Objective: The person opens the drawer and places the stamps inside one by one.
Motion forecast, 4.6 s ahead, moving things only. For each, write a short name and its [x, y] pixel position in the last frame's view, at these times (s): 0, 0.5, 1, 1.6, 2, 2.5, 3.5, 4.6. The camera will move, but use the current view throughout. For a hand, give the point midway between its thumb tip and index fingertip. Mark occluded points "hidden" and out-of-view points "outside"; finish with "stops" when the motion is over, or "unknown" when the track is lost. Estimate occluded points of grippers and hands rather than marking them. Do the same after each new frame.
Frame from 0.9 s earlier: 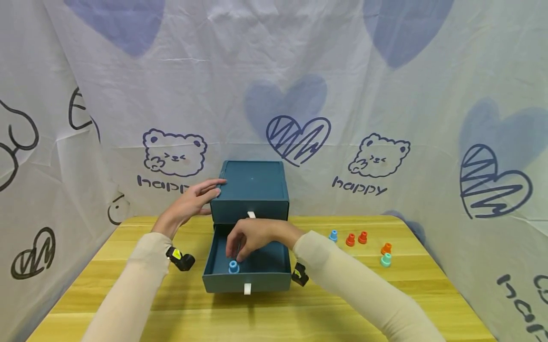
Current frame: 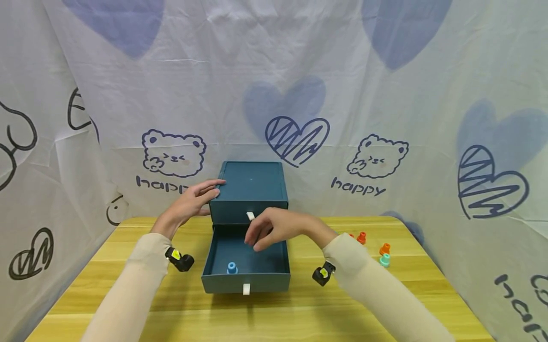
mint green stamp: [385, 260] [385, 260] [385, 260] [385, 260] [385, 260] [385, 260] [383, 257] [373, 257]
right hand: [250, 242] [277, 235] [314, 233] [355, 236] [367, 241] [376, 246] [381, 253] [367, 252]

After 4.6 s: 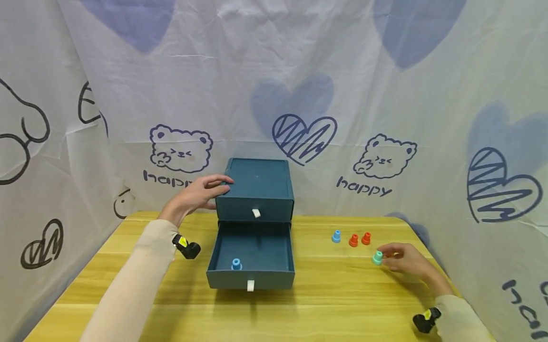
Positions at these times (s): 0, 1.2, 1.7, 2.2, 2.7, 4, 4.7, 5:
mint green stamp: [378, 257] [361, 261] [354, 257] [341, 253] [330, 250] [292, 241] [273, 248] [267, 252]
right hand: [371, 253] [352, 253] [346, 249] [334, 245] [322, 243] [288, 237] [269, 244] [263, 247]

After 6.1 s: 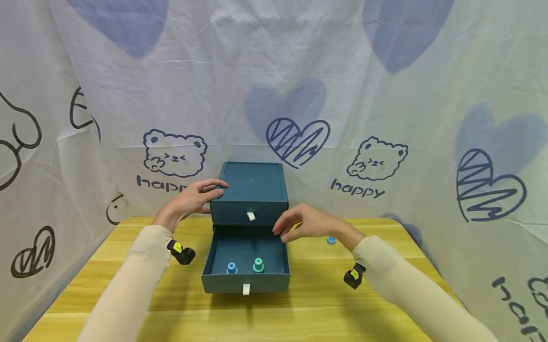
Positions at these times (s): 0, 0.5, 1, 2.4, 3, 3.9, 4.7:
orange stamp: [384, 251] [384, 251] [384, 251] [383, 252] [383, 252] [380, 251] [357, 246]
right hand: [276, 233] [310, 223] [345, 224] [375, 240] [374, 243] [372, 246] [349, 240]

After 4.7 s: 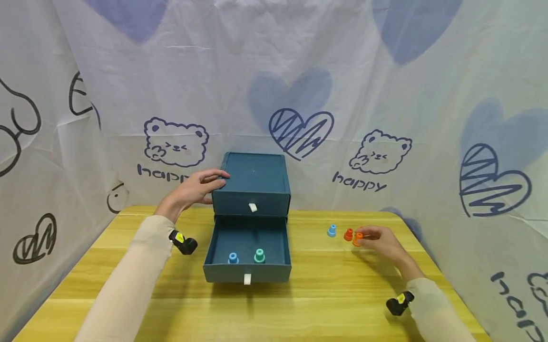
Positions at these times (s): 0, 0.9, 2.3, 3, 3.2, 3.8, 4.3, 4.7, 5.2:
orange stamp: [358, 239] [318, 234] [287, 229] [279, 238] [277, 239] [277, 255] stops
right hand: [350, 234] [312, 229] [281, 227] [274, 235] [273, 235] [275, 232] [281, 230] [277, 242] [257, 274]

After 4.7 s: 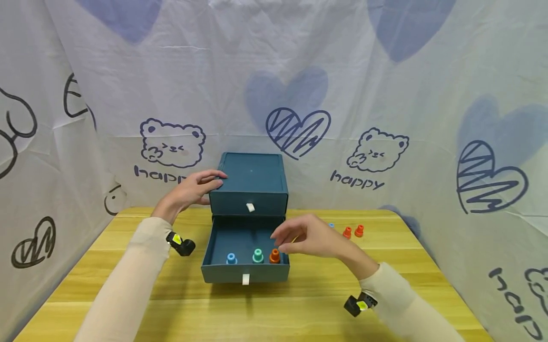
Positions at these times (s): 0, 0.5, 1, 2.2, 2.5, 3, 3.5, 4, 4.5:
light blue stamp: [231, 259] [231, 259] [231, 259] [231, 259] [231, 259] [231, 256] [233, 246] [235, 231] hidden
mint green stamp: [258, 256] [258, 256] [258, 256] [258, 256] [258, 256] [257, 252] [258, 243] [258, 229] hidden
orange stamp: [275, 256] [275, 256] [275, 256] [275, 256] [275, 256] [274, 252] [274, 243] [274, 229] hidden
teal drawer with white pull tab: [247, 256] [247, 256] [247, 256] [246, 256] [246, 255] [246, 253] [247, 245] [248, 234] [248, 230]
right hand: [274, 241] [255, 274] [244, 281] [243, 278] [242, 277] [243, 273] [243, 262] [244, 246] [245, 235]

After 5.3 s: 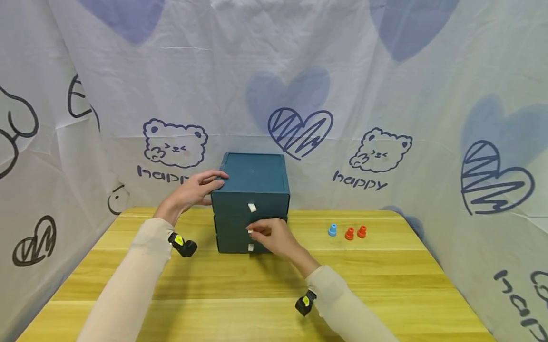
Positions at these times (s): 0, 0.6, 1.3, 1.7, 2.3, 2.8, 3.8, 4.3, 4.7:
teal drawer with white pull tab: [250, 245] [250, 245] [250, 244] [250, 244] [250, 246] [250, 252] [250, 260] [250, 266] [248, 270]
right hand: [248, 229] [253, 242] [249, 245] [248, 246] [248, 250] [248, 260] [248, 273] [246, 283] [245, 288]

